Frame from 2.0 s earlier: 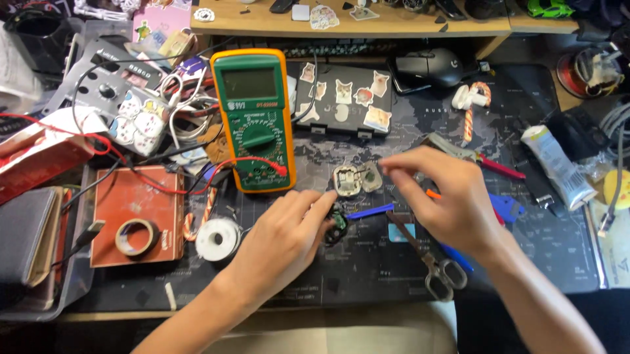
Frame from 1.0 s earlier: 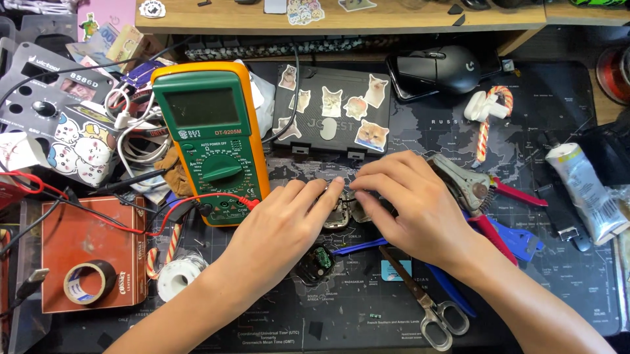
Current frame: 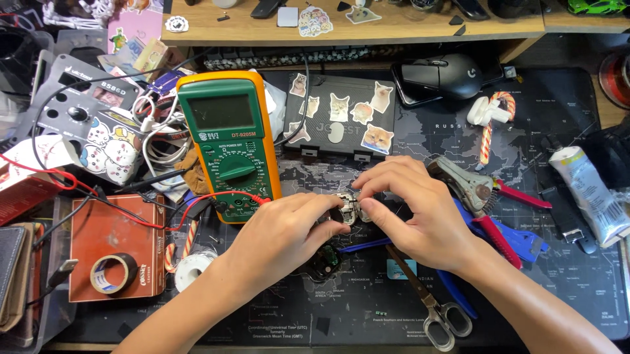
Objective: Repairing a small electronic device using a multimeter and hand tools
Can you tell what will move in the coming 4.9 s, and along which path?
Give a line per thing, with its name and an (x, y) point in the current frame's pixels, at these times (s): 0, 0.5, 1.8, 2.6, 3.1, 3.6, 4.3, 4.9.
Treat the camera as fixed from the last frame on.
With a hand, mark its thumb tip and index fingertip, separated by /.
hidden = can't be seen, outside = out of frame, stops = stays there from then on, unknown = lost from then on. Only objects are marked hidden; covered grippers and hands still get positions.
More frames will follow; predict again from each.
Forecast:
small black electronic component: hidden (345, 211) (345, 218) (346, 215) (350, 217) (353, 215) (358, 213) (355, 228)
left hand: (345, 227)/(338, 206) (343, 221)/(342, 198) (349, 225)/(340, 207) (344, 221)/(340, 216) (349, 227)/(344, 222) (342, 219)/(350, 201) (346, 227)/(352, 204) (347, 231)/(354, 220)
right hand: (362, 202)/(362, 200) (350, 218)/(358, 208) (355, 217)/(360, 216) (358, 214)/(356, 215) (359, 210)/(360, 211) (366, 210)/(364, 207) (376, 214)/(368, 209) (366, 216)/(362, 219)

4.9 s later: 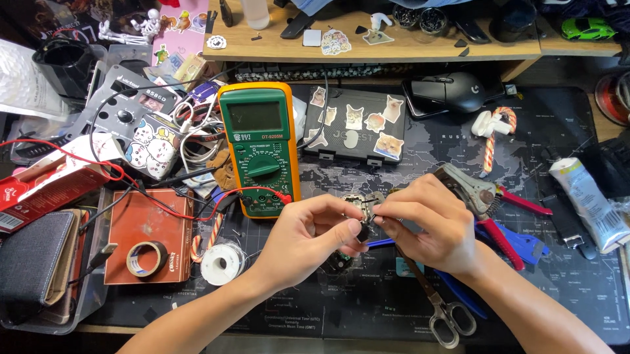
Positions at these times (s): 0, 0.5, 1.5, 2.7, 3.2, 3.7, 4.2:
left hand: (360, 225)/(365, 216) (359, 226)/(361, 222) (359, 223)/(364, 222) (357, 226)/(356, 218) (358, 232)/(358, 222) (363, 241)/(373, 233) (360, 238)/(367, 232)
right hand: (378, 211)/(374, 213) (373, 218)/(367, 218) (365, 222)/(363, 221) (374, 237)/(383, 228) (380, 232)/(387, 224) (389, 227)/(381, 220) (375, 222)/(371, 228)

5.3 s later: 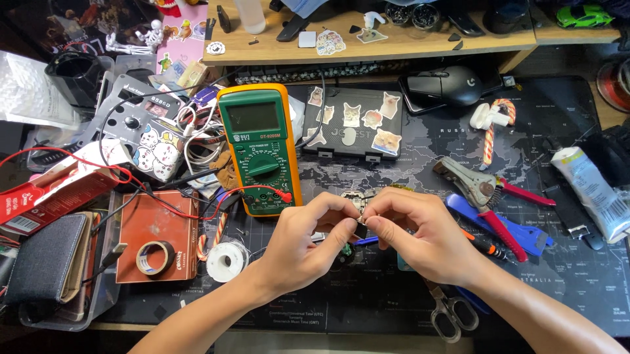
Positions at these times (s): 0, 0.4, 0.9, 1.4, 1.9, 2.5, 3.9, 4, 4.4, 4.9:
left hand: (354, 226)/(355, 218) (354, 226)/(355, 222) (354, 226)/(353, 221) (352, 224)/(350, 223) (347, 220)/(350, 216) (345, 216)/(346, 218) (342, 214)/(345, 221) (343, 215)/(343, 222) (346, 216)/(344, 222) (354, 228)/(344, 224)

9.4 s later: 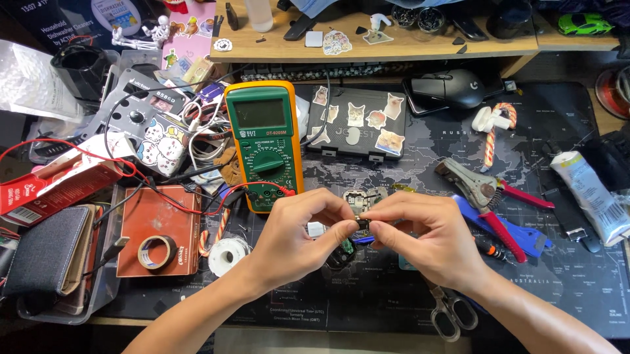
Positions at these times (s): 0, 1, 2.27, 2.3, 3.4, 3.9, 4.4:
right hand: (371, 226)/(361, 219) (371, 219)/(366, 207) (374, 214)/(370, 205) stops

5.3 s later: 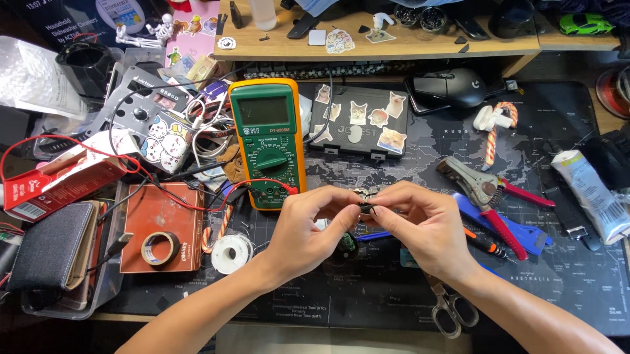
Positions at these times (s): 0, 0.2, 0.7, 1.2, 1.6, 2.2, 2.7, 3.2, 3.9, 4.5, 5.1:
small black electronic component: (365, 208) (364, 208) (361, 211) (361, 212) (362, 212) (365, 216) (371, 229) (369, 227) (369, 220) (367, 200) (365, 198)
left hand: (358, 207)/(363, 205) (355, 204)/(362, 203) (351, 201)/(361, 199) (351, 202)/(359, 202) (354, 203)/(361, 205) (353, 208)/(362, 210) (348, 247)/(361, 231) (355, 245)/(360, 231) (353, 227)/(369, 218) (349, 211)/(363, 191) (359, 212)/(357, 183)
right hand: (374, 211)/(370, 204) (372, 211)/(369, 203) (366, 217)/(364, 205) (365, 218)/(364, 207) (365, 219)/(365, 208) (370, 219)/(369, 212) (381, 239)/(379, 235) (378, 237)/(375, 234) (367, 224)/(372, 232) (377, 205)/(377, 204) (375, 207)/(375, 200)

